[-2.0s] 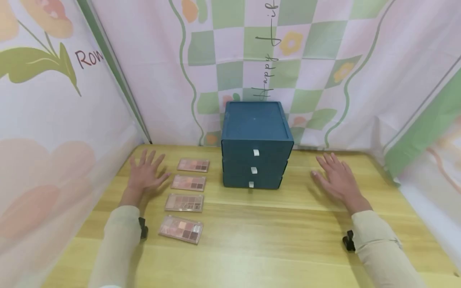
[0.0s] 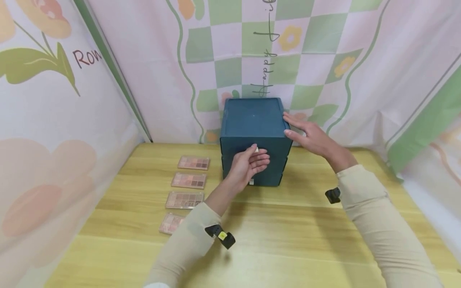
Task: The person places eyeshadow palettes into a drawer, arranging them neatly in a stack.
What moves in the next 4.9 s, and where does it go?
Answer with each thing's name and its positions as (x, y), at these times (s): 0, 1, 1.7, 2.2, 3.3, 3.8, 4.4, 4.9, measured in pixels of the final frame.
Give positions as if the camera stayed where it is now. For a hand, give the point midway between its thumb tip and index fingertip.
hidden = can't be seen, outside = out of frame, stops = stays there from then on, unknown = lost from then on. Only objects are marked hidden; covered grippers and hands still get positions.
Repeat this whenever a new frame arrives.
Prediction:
dark blue plastic drawer with white pull tab: (256, 146) (256, 151) (257, 156) (257, 158) (258, 169) (261, 175) stops
left hand: (272, 148) (273, 158) (273, 168) (272, 174) (274, 194) (279, 205) (276, 207) (247, 226)

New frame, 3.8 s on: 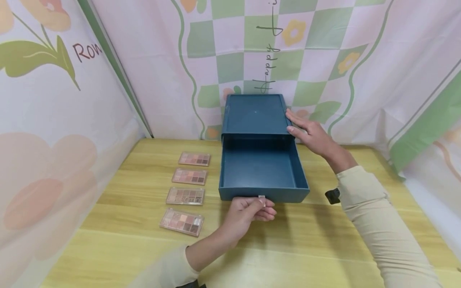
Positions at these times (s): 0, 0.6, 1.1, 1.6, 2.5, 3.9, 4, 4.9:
left hand: (280, 203) (277, 205) (247, 223) (198, 174) (193, 158) (196, 160) (196, 160) (193, 154)

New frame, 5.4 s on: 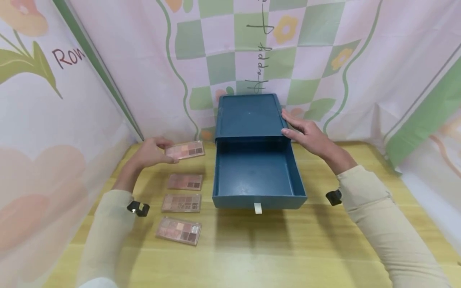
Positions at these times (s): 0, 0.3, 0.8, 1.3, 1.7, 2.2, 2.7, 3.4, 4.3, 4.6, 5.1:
pink eyeshadow palette: (184, 150) (184, 149) (188, 147) (209, 148) (228, 151) (250, 156) (262, 165) (264, 168) stops
left hand: (186, 153) (183, 153) (188, 150) (207, 151) (225, 155) (247, 158) (260, 165) (264, 168) (264, 163) (253, 159) (223, 152)

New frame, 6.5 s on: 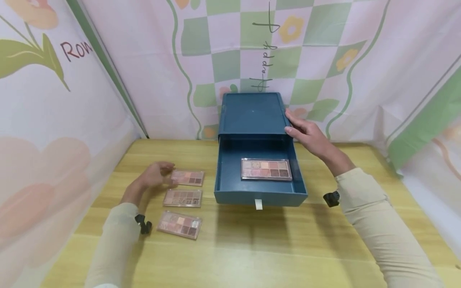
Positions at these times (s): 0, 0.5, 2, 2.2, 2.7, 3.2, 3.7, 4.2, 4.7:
pink eyeshadow palette: (187, 178) (186, 177) (182, 175) (180, 171) (182, 161) (184, 152) (199, 146) (226, 151) (246, 155)
left hand: (185, 174) (188, 177) (182, 177) (179, 175) (179, 164) (180, 157) (194, 152) (220, 156) (240, 157)

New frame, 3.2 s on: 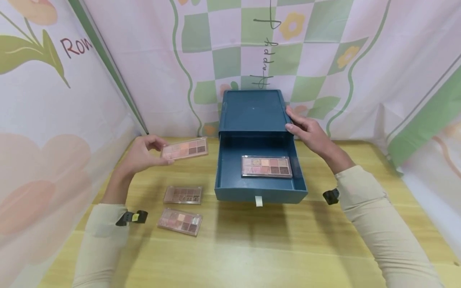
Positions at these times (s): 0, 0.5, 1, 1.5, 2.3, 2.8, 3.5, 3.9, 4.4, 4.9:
pink eyeshadow palette: (184, 150) (200, 144) (227, 149) (246, 152) (263, 161) (266, 163) stops
left hand: (180, 155) (194, 150) (221, 153) (240, 155) (260, 161) (263, 164) (265, 161) (239, 149) (193, 160) (178, 179)

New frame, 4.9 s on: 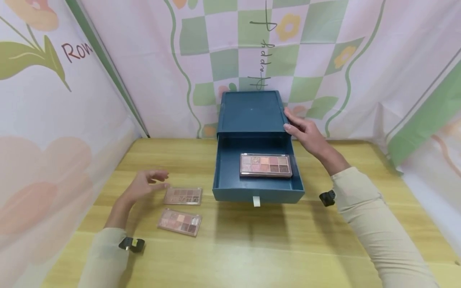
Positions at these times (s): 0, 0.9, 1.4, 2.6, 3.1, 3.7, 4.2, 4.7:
beige-brown eyeshadow palette with lettering: (183, 196) (182, 196) (181, 196) (180, 193) (176, 184) (177, 170) (191, 164) (215, 164)
left hand: (178, 179) (185, 194) (184, 196) (181, 196) (175, 188) (175, 174) (189, 166) (214, 164)

